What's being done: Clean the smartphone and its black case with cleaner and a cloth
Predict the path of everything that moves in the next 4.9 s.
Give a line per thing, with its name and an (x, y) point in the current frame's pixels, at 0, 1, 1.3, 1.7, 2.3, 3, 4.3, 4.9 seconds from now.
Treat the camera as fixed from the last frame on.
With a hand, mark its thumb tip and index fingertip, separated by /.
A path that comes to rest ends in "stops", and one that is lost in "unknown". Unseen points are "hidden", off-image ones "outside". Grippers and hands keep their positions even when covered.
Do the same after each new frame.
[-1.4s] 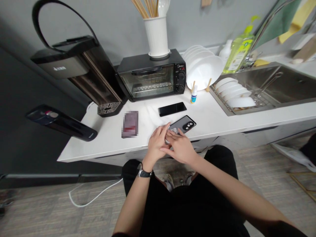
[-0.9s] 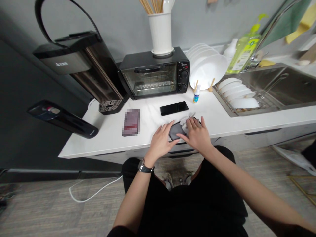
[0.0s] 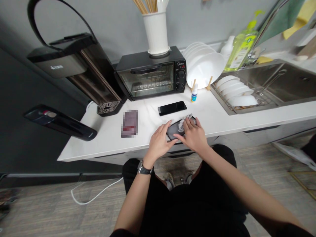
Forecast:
light grey cleaning cloth: (184, 123) (171, 129) (175, 132) (176, 128) (189, 122) (179, 131) (175, 131) (190, 124)
right hand: (173, 135)/(182, 121) (163, 140)/(169, 127) (177, 140)/(175, 135) (167, 139)/(172, 126) (186, 130)/(187, 122) (181, 139)/(180, 131) (175, 141)/(174, 130) (182, 134)/(188, 123)

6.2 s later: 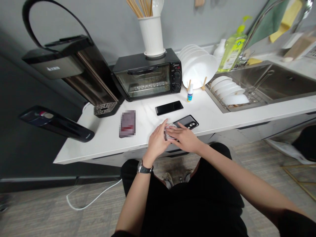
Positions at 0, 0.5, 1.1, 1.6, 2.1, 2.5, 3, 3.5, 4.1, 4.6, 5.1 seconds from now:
black phone case: (182, 126) (182, 125) (182, 126) (182, 125) (180, 125) (175, 120) (176, 121) (180, 120) (177, 120) (179, 119) (176, 121)
light grey cleaning cloth: (170, 130) (171, 130) (171, 132) (175, 129) (206, 111) (209, 111) (186, 112) (168, 125) (185, 112) (166, 124) (183, 113)
left hand: (170, 137)/(169, 119) (169, 137)/(170, 120) (170, 137)/(170, 120) (174, 136)/(170, 120) (175, 137)/(168, 122) (165, 124)/(164, 116) (170, 126)/(170, 126) (166, 129)/(169, 130) (170, 126)/(170, 125) (167, 128)/(167, 131) (170, 126)/(170, 125)
right hand: (170, 139)/(166, 134) (168, 140)/(165, 134) (170, 143)/(166, 134) (176, 138)/(173, 130) (211, 108)/(208, 109) (216, 108)/(213, 109) (190, 112)/(183, 109) (166, 129)/(164, 122) (182, 113)/(181, 113) (169, 125)/(164, 120) (185, 113)/(183, 114)

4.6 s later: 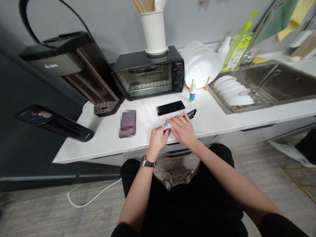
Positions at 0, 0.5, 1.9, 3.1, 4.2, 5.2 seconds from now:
light grey cleaning cloth: (168, 125) (186, 114) (190, 109) (189, 108) (183, 116) (167, 123)
right hand: (171, 126)/(166, 121) (188, 114)/(185, 115) (191, 109)/(186, 115) (193, 109)/(187, 112) (179, 118)/(180, 114) (166, 128)/(160, 123)

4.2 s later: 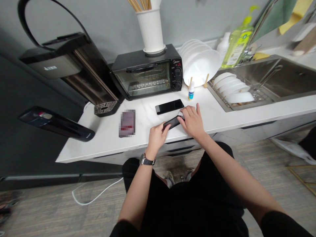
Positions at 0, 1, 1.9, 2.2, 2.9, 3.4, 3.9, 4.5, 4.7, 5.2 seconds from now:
light grey cleaning cloth: (181, 115) (165, 122) (188, 107) (182, 112) (185, 111) (182, 112) (174, 121) (188, 107) (176, 115) (182, 114)
left hand: (170, 126)/(169, 126) (164, 128)/(167, 132) (170, 125)/(170, 125) stops
right hand: (177, 117)/(178, 113) (164, 127)/(159, 122) (191, 106)/(185, 108) (181, 113)/(175, 112) (184, 112)/(181, 111) (181, 114)/(175, 113) (173, 121)/(170, 119) (190, 107)/(183, 107) (175, 117)/(169, 114) (180, 116)/(178, 113)

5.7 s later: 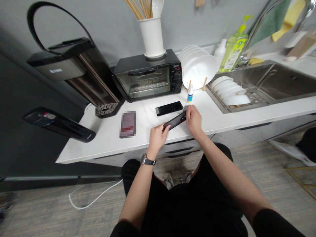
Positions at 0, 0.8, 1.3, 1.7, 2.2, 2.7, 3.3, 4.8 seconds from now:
black phone case: (177, 120) (177, 121) (172, 116) (183, 116) (177, 112) (178, 115) (177, 115) (179, 112)
light grey cleaning cloth: (186, 109) (185, 112) (190, 113) (192, 114) (191, 112) (185, 103) (176, 108) (183, 102)
left hand: (170, 126)/(169, 128) (170, 126)/(171, 125) (164, 114)/(161, 110) (184, 120)/(181, 109) (175, 118)/(175, 120) (175, 120)/(176, 118) stops
right hand: (189, 106)/(185, 112) (184, 113)/(181, 115) (196, 106)/(195, 116) (192, 108)/(193, 117) (200, 105)/(196, 114) (184, 107)/(175, 102) (178, 104)/(171, 106) (183, 88)/(176, 104)

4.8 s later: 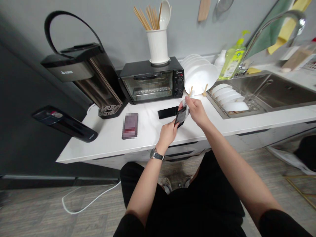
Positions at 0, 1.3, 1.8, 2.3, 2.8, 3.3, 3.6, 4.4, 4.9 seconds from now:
black phone case: (181, 116) (179, 117) (176, 121) (179, 117) (179, 118) (177, 121) (179, 121) (177, 122) (180, 118)
light grey cleaning cloth: (186, 107) (188, 107) (177, 115) (181, 106) (184, 106) (179, 114) (178, 111) (184, 109) (188, 107)
right hand: (186, 94)/(179, 108) (190, 95)/(181, 109) (172, 113)/(170, 118) (179, 99)/(176, 111) (186, 99)/(180, 111) (172, 108)/(170, 115) (179, 99)/(175, 111) (167, 110)/(169, 117) (187, 96)/(184, 111)

